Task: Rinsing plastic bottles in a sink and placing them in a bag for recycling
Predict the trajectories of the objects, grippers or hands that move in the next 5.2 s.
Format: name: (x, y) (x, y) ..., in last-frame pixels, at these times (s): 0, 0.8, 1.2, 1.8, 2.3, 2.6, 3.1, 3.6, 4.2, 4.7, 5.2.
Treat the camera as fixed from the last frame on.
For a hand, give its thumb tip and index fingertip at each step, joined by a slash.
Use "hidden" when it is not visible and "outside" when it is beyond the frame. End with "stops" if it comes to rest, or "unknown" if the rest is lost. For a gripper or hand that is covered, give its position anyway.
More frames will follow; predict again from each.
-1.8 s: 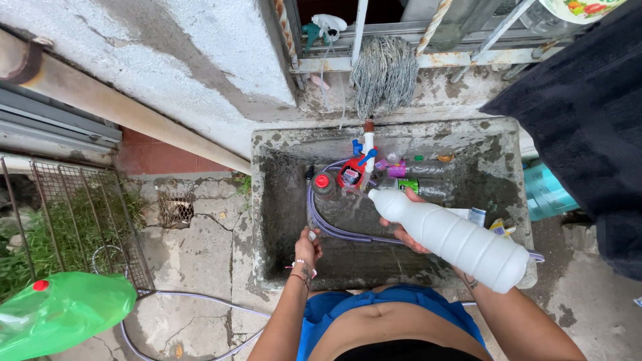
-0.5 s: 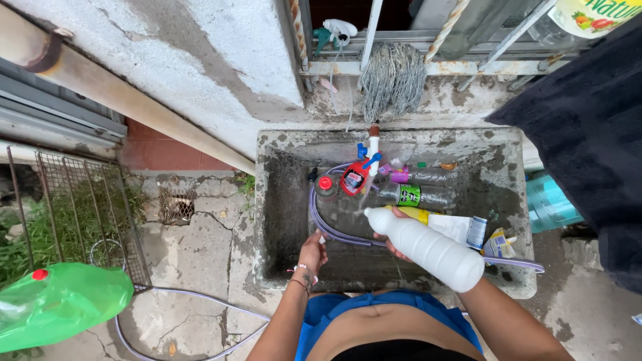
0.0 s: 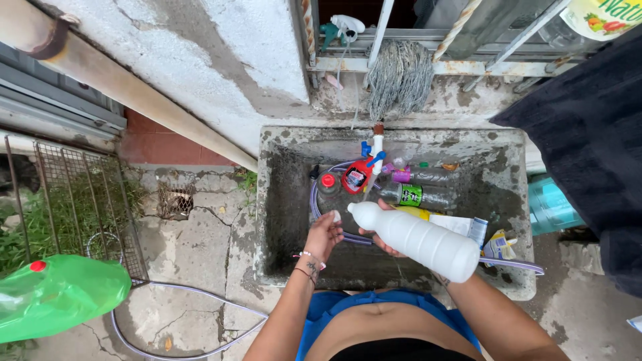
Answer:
white plastic bottle: (416, 239) (410, 261) (355, 249) (125, 259) outside outside outside hidden hidden hidden hidden
white bottle cap: (336, 216) (349, 214) (317, 203) (110, 229) outside outside hidden hidden hidden hidden hidden
green plastic bag: (62, 294) (62, 294) (62, 294) (62, 294) (49, 312) (66, 319) (58, 308) (59, 292) stops
left hand: (334, 214)/(336, 214) (356, 222)/(358, 211) (334, 199)/(328, 177) (31, 251)/(55, 244) (57, 339)/(64, 335) (59, 349)/(66, 346) (66, 343)/(70, 341) (96, 325)/(90, 315) (150, 233)/(155, 224) (262, 287)/(262, 278) (282, 315)/(278, 305)
right hand: (382, 200)/(361, 232) (368, 255)/(375, 222) (331, 242)/(344, 202) (125, 269)/(113, 222) outside outside outside (161, 271)/(151, 252) (316, 269)/(324, 267) (367, 236)/(374, 227) (370, 215)/(370, 203)

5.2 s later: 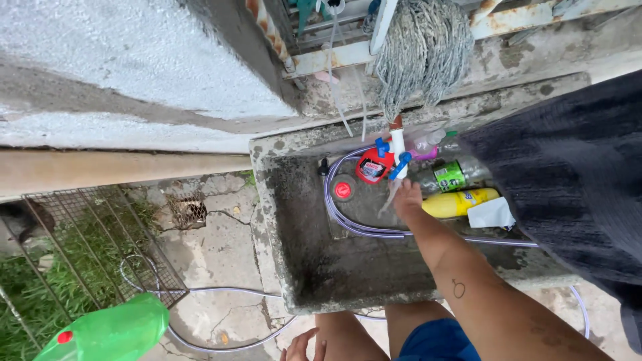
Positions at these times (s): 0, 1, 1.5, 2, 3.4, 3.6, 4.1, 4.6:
clear soda bottle with yellow neck ring: (451, 176) (378, 225) (368, 248) (368, 259) (351, 226) (353, 225) (355, 213) (358, 213)
yellow bottle cap: (401, 187) (447, 204) (430, 240) (463, 214) hidden hidden hidden hidden
green bottle label: (448, 176) (387, 220) (357, 241) (361, 247) (359, 206) (360, 204) (362, 197) (363, 196)
left hand: (323, 340)/(317, 327) (412, 255)/(397, 208) (396, 296)/(388, 229) (387, 302)/(373, 237) (352, 274)/(321, 239) (358, 270)/(318, 239) (380, 258)/(339, 233) (382, 257)/(338, 234)
right hand: (394, 198)/(391, 183) (444, 208)/(444, 208) (445, 265)/(421, 245) (471, 252)/(454, 235) (411, 295)/(414, 286) (414, 299)/(417, 293) (416, 283)/(413, 281) (422, 268)/(421, 272)

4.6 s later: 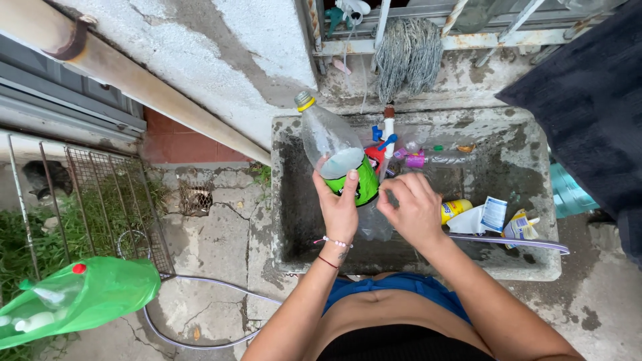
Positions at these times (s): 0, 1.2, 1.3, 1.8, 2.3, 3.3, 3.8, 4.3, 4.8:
clear soda bottle with yellow neck ring: (346, 170) (348, 173) (356, 180) (356, 184) (362, 187) (365, 170) (364, 169) (350, 171) (345, 173)
yellow bottle cap: hidden hidden hidden (400, 177) (406, 178) (419, 174) (418, 179) (411, 177) (405, 175)
green bottle label: (354, 178) (349, 173) (358, 179) (357, 185) (362, 189) (363, 188) (364, 187) (353, 177) (349, 177)
left hand: (357, 170)/(328, 158) (366, 173)/(324, 162) (371, 177)/(328, 163) (370, 183)/(339, 165) (364, 191)/(350, 166) (385, 197)/(339, 153) (384, 195)/(334, 151) (365, 179)/(324, 149) (333, 167)/(342, 145)
right hand: (385, 188)/(384, 189) (385, 172)/(385, 171) (391, 164)/(392, 163) (379, 173)/(379, 169) (387, 172)/(386, 161) (395, 174)/(392, 167) (391, 170)/(393, 164) (389, 171)/(386, 169) (383, 177)/(391, 146)

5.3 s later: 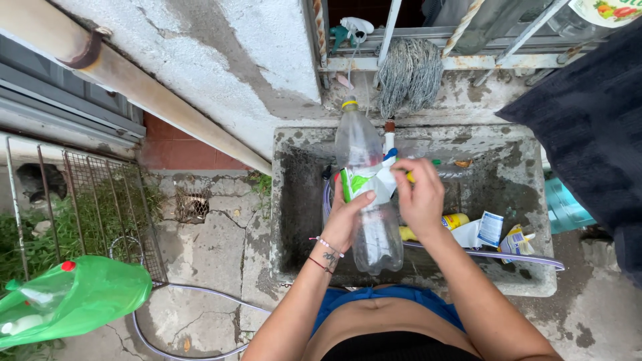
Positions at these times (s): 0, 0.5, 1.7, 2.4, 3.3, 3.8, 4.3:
clear soda bottle with yellow neck ring: (366, 191) (350, 192) (378, 185) (372, 189) (316, 209) (307, 215) (350, 213)
yellow bottle cap: (410, 176) (433, 174) hidden hidden hidden hidden hidden
green bottle label: (367, 185) (373, 187) (412, 183) (420, 184) (450, 234) (475, 266) (468, 243)
left hand: (373, 194)/(354, 167) (329, 215)/(367, 200) (385, 202)/(364, 165) (383, 223)/(369, 177) (314, 241)/(299, 193) (313, 239)/(301, 210) (346, 234)/(335, 211)
right hand: (394, 169)/(393, 167) (416, 170)/(412, 153) (420, 165)/(427, 174) (390, 191)/(400, 151) (460, 224)/(466, 229) (505, 259)/(504, 263) (522, 249)/(541, 259)

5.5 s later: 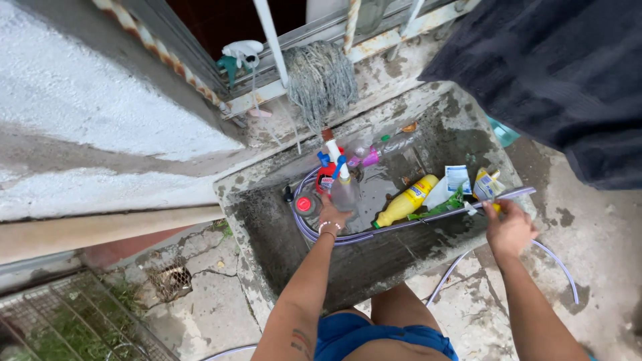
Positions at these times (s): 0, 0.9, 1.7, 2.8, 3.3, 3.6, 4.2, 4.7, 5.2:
yellow bottle cap: (495, 208) (366, 247) (406, 266) (392, 280) hidden hidden hidden hidden outside
left hand: (353, 212)/(325, 191) (335, 256)/(331, 244) (295, 277)/(291, 262) (309, 297)/(306, 284) (322, 309)/(305, 288) (323, 308)/(305, 289) (322, 308)/(304, 290) (322, 307)/(305, 289) outside
right hand: (484, 202)/(495, 203) (361, 251)/(347, 236) (396, 267)/(398, 257) (383, 283)/(382, 267) (384, 271)/(385, 264) (386, 275)/(383, 265) (387, 273)/(385, 264) (387, 273)/(386, 264) outside

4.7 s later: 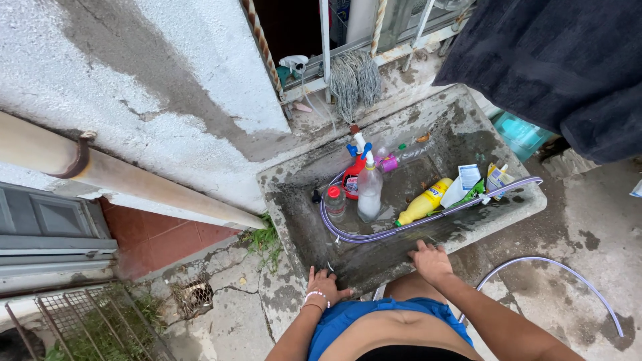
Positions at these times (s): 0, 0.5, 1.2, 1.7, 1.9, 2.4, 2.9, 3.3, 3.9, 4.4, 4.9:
clear soda bottle with yellow neck ring: (369, 192) (369, 192) (369, 192) (369, 192) (369, 192) (369, 192) (370, 195) (361, 220) (372, 240) (378, 256) (386, 248)
yellow bottle cap: hidden (513, 350) (495, 321) (468, 304) (468, 300) hidden hidden hidden hidden hidden hidden
left hand: (353, 290)/(337, 278) outside (332, 349)/(328, 343) (333, 307)/(331, 287) (332, 287)/(330, 267) (345, 273)/(343, 251) (334, 304)/(328, 283) (337, 275)/(332, 267) (385, 236)/(380, 223) (392, 236)/(388, 246) (408, 239)/(379, 230)
right hand: (414, 264)/(412, 256) outside (472, 332)/(474, 335) (449, 301)/(447, 297) (450, 298)/(448, 293) (430, 256)/(425, 256) (355, 170)/(377, 172) (364, 190)/(380, 202) (408, 164)/(397, 168) (395, 197)/(384, 206) (386, 213)/(372, 233)

